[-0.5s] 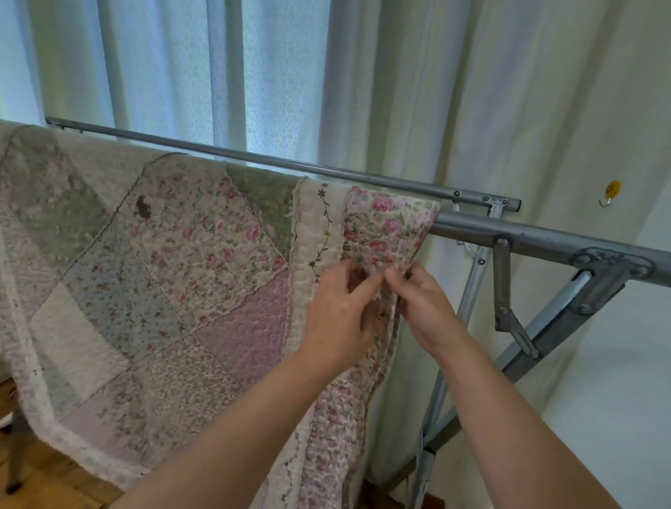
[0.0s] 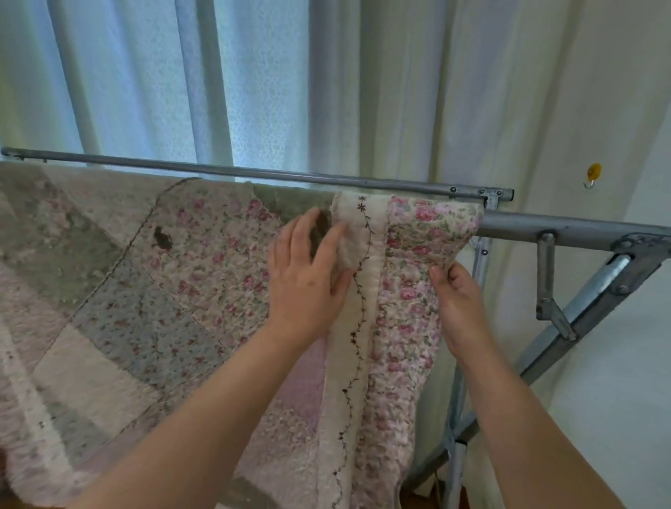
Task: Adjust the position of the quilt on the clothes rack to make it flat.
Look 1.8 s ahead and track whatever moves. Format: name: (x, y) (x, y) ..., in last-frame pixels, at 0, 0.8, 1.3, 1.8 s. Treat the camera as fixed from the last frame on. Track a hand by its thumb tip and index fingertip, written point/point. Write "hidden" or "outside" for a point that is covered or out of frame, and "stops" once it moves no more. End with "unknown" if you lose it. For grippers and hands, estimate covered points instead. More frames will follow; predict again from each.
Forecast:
floral patchwork quilt: (210, 346) (203, 336) (172, 328) (101, 340)
left hand: (343, 268)/(335, 226) (297, 219)/(279, 185) (156, 204)/(143, 168) (114, 236)/(114, 190)
right hand: (428, 266)/(421, 262) (333, 206)/(351, 193) (246, 202)/(275, 184) (232, 215)/(254, 178)

